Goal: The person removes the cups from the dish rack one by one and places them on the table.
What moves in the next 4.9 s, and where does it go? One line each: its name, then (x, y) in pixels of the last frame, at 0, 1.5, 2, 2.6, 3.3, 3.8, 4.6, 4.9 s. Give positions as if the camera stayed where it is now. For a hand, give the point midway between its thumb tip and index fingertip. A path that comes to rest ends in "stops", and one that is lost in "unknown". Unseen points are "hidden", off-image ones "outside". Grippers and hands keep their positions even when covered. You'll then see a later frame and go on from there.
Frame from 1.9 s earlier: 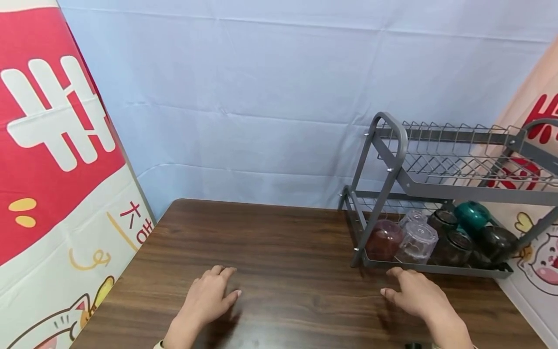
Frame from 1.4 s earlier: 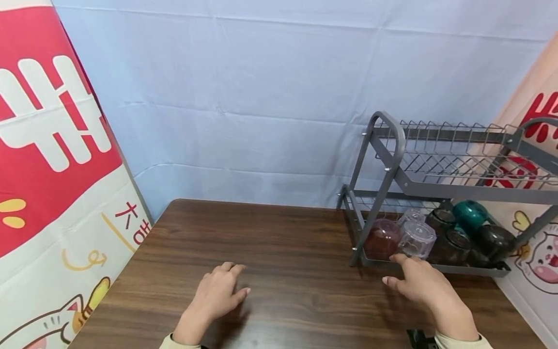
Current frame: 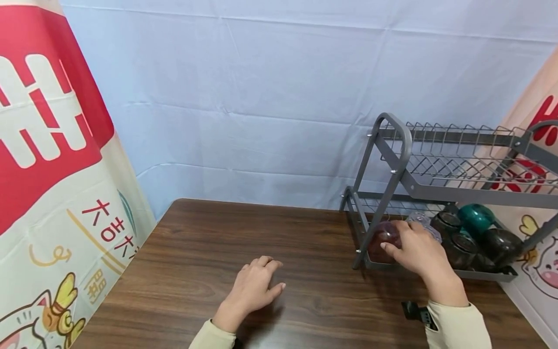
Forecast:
translucent red cup: (383, 241) (381, 240) (383, 242) (386, 244) (391, 249) (384, 250) (368, 254) (362, 259)
left hand: (289, 274) (317, 274) (319, 263) (325, 264) (332, 260) (337, 261) (343, 262) (345, 262)
right hand: (394, 235) (383, 232) (388, 227) (392, 232) (397, 240) (399, 237) (388, 242) (382, 245)

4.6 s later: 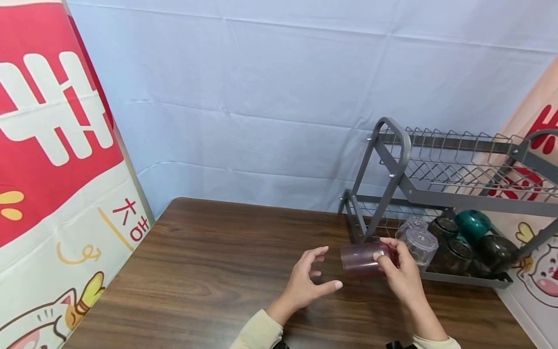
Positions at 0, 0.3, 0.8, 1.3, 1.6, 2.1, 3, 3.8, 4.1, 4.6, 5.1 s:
translucent red cup: (365, 257) (359, 261) (346, 261) (342, 258) (341, 258) (334, 253) (316, 243) (306, 236) (304, 234) (302, 230) (302, 227)
left hand: (340, 264) (342, 264) (339, 259) (337, 259) (336, 259) (332, 249) (321, 236) (315, 227) (312, 222) (310, 217) (311, 215)
right hand: (385, 246) (379, 248) (368, 250) (367, 247) (367, 246) (367, 251) (390, 259) (398, 246) (400, 242) (407, 241) (409, 240)

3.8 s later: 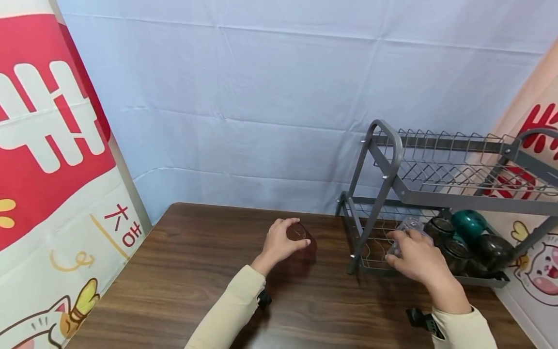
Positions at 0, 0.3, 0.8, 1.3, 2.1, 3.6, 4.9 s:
large clear faceted cup: (408, 247) (408, 247) (406, 247) (406, 246) (406, 246) (404, 244) (394, 254)
left hand: (311, 230) (309, 224) (306, 220) (307, 218) (311, 221) (322, 227) (322, 246)
right hand: (394, 247) (396, 243) (403, 242) (405, 241) (409, 238) (412, 232) (406, 243)

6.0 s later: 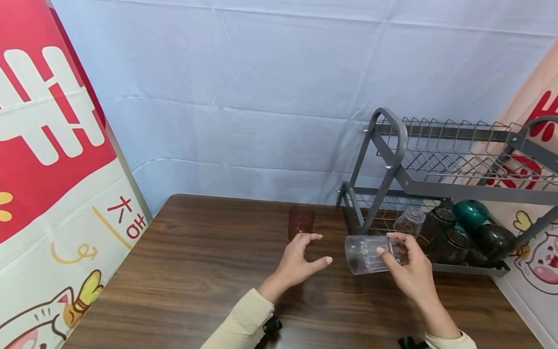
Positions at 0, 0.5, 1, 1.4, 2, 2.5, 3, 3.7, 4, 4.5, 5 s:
large clear faceted cup: (373, 253) (362, 255) (353, 256) (347, 257) (344, 258) (318, 245) (307, 244) (290, 241) (283, 237) (277, 232) (272, 227)
left hand: (333, 247) (334, 245) (339, 247) (338, 249) (335, 252) (317, 238) (309, 237) (295, 235) (290, 231) (287, 225) (283, 220)
right hand: (390, 242) (382, 244) (374, 247) (369, 248) (365, 247) (364, 252) (371, 253) (377, 251) (384, 248) (394, 242) (398, 232)

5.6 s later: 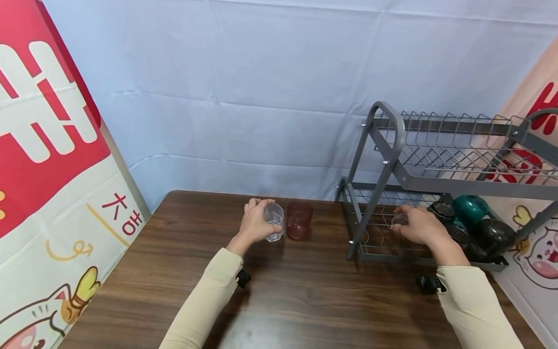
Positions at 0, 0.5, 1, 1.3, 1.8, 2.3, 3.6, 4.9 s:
small clear glass: (404, 219) (405, 218) (406, 218) (406, 218) (407, 220) (403, 220) (395, 235) (370, 247)
left hand: (284, 214) (285, 211) (285, 211) (286, 211) (289, 211) (288, 207) (290, 232) (306, 245)
right hand: (400, 219) (404, 215) (407, 209) (405, 210) (409, 212) (406, 212) (402, 230) (379, 241)

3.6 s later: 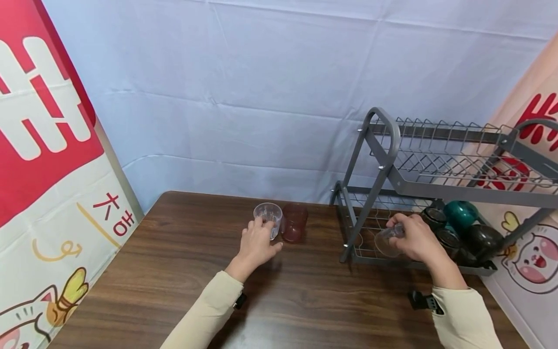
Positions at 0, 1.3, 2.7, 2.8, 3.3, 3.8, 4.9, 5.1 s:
small clear glass: (390, 239) (366, 251) (333, 249) (331, 249) (320, 253) (315, 254) (293, 253) (290, 252)
left hand: (285, 234) (301, 248) (313, 248) (315, 248) (316, 250) (314, 253) (302, 251) (299, 250)
right hand: (395, 234) (374, 244) (348, 248) (346, 249) (335, 251) (331, 250) (341, 264) (345, 263)

